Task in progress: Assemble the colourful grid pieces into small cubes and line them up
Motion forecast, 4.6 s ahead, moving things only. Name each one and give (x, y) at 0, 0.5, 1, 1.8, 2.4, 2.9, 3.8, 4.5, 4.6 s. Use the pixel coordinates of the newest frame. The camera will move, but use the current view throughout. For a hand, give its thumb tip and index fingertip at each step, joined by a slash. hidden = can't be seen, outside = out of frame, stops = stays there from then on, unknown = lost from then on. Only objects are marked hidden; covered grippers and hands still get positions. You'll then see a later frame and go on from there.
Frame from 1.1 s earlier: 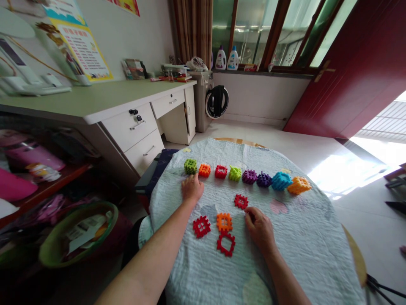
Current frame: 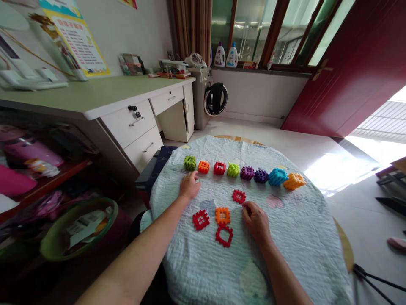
orange grid piece: (222, 216) (222, 216) (222, 213) (204, 164) stops
red open-frame grid piece: (224, 236) (224, 236) (224, 236) (224, 236) (224, 236) (224, 234) hidden (235, 213) (235, 213)
left hand: (196, 183)/(197, 173) (197, 191)/(199, 182) stops
right hand: (245, 208)/(241, 207) (240, 210)/(238, 209) (228, 217)/(220, 210) (207, 171)/(206, 165) (212, 167)/(209, 158) (226, 238)/(224, 223) (217, 227)/(212, 212) (213, 212)/(208, 213) (212, 214)/(210, 211)

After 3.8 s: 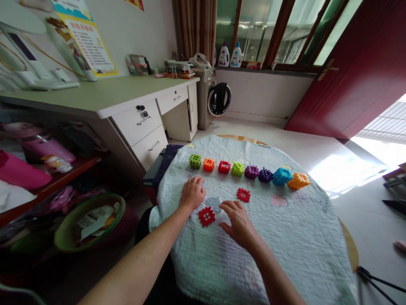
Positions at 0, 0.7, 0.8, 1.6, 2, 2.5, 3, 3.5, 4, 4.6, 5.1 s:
red open-frame grid piece: hidden (241, 211) (241, 211) (239, 212) (236, 212) (244, 194) (244, 194) (232, 167) (225, 163) hidden hidden
red window grid piece: (207, 216) (214, 215) (214, 215) (239, 209) (237, 210) (243, 193) (244, 192) (232, 165) (225, 162) stops
red grid piece: (243, 195) (243, 195) (243, 195) (243, 195) (243, 195) (243, 196) (244, 196) (232, 169) (225, 165) hidden hidden
right hand: (222, 224)/(217, 209) (218, 209)/(214, 210) (218, 211)/(216, 208) (239, 216)/(238, 203) (237, 218)/(236, 207) (242, 199)/(244, 191) (244, 202)/(244, 192) (231, 175)/(231, 166) (226, 169)/(226, 161) (251, 200)/(248, 191) (253, 205)/(250, 198)

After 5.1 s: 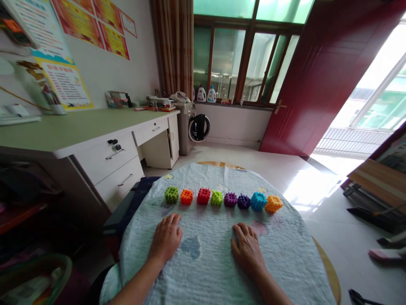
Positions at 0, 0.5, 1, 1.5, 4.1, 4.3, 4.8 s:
stack of green grid pieces: (171, 195) (171, 195) (171, 195) (171, 195) (190, 207) (209, 228) (223, 232)
stack of orange grid pieces: (187, 197) (187, 197) (187, 197) (187, 197) (202, 195) (209, 201) (221, 197)
stack of lime grid pieces: (217, 198) (217, 198) (217, 198) (217, 198) (218, 192) (219, 191) (228, 186)
stack of purple grid pieces: (230, 200) (230, 200) (230, 200) (230, 200) (228, 190) (228, 189) (235, 188)
stack of dark violet grid pieces: (244, 202) (244, 202) (244, 202) (244, 202) (230, 197) (231, 199) (235, 200)
stack of blue grid pieces: (258, 202) (258, 202) (258, 202) (258, 202) (240, 203) (234, 210) (229, 210)
stack of yellow grid pieces: (273, 204) (273, 204) (273, 204) (273, 204) (251, 210) (242, 222) (238, 228)
left hand: (178, 227)/(182, 217) (177, 227)/(181, 217) (177, 228)/(180, 217) (177, 228)/(181, 217) (193, 206)/(190, 200) (207, 225)/(205, 211) (222, 218)/(220, 204)
right hand: (234, 239)/(231, 230) (231, 241)/(231, 231) (232, 241)/(231, 230) (232, 242)/(231, 230) (250, 205)/(249, 205) (245, 213)/(246, 210) (239, 233)/(232, 220)

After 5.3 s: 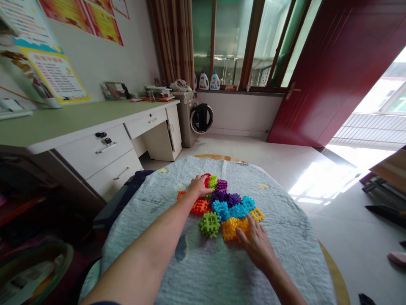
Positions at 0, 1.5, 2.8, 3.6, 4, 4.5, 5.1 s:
stack of green grid pieces: (210, 225) (201, 217) hidden hidden hidden hidden hidden
stack of blue grid pieces: (232, 209) (220, 210) hidden hidden hidden hidden hidden
stack of yellow grid pieces: (235, 228) (223, 231) (221, 246) hidden hidden hidden hidden
heap of mixed colourful grid pieces: hidden (216, 211) (219, 215) (222, 220) (219, 220) (216, 217) (215, 219)
left hand: (211, 192)/(207, 178) (196, 209)/(198, 194) (210, 228)/(220, 203) (208, 199)/(209, 187) (212, 254)/(204, 216) (211, 246)/(204, 216) (213, 251)/(201, 213)
right hand: (239, 230)/(243, 217) (239, 232)/(237, 216) (229, 246)/(229, 214) (238, 224)/(244, 206) (238, 225)/(238, 215) (226, 193)/(232, 182) (215, 211)/(212, 189)

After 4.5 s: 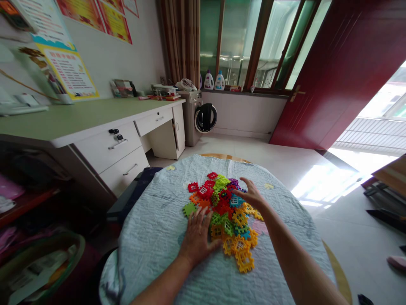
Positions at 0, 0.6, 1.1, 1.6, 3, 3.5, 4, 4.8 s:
heap of mixed colourful grid pieces: (225, 213) (223, 215) (221, 219) (225, 223) (225, 221) (222, 220) (227, 218) (226, 220)
left hand: (220, 240)/(213, 213) (222, 245)/(210, 209) (208, 228)/(200, 206) (210, 195)/(206, 184) (206, 201)/(214, 189) (207, 258)/(205, 208) (227, 225)/(222, 199) (228, 197)/(222, 183)
right hand: (235, 191)/(239, 180) (224, 208)/(220, 187) (222, 207)/(216, 202) unknown

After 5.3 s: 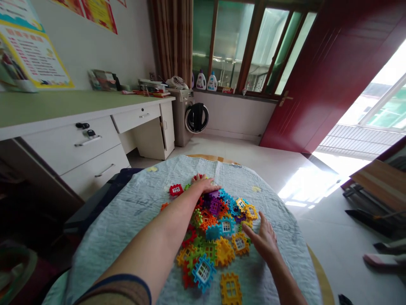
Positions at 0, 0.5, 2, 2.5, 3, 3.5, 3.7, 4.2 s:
heap of mixed colourful grid pieces: (214, 225) (211, 232) (205, 240) (197, 236) (198, 238) (200, 243) (198, 245) (194, 249)
left hand: (222, 189)/(214, 180) (218, 211)/(212, 201) (209, 218)/(209, 212) outside/(202, 252) (187, 281)/(170, 232) (190, 291)/(183, 230) (193, 270)/(182, 224) (182, 228)/(177, 208)
right hand: (244, 223)/(258, 212) (231, 226)/(238, 209) (234, 220)/(239, 209) (206, 247)/(204, 223) (226, 204)/(236, 191) (207, 217)/(209, 206) (203, 218)/(203, 208) (199, 223)/(195, 212)

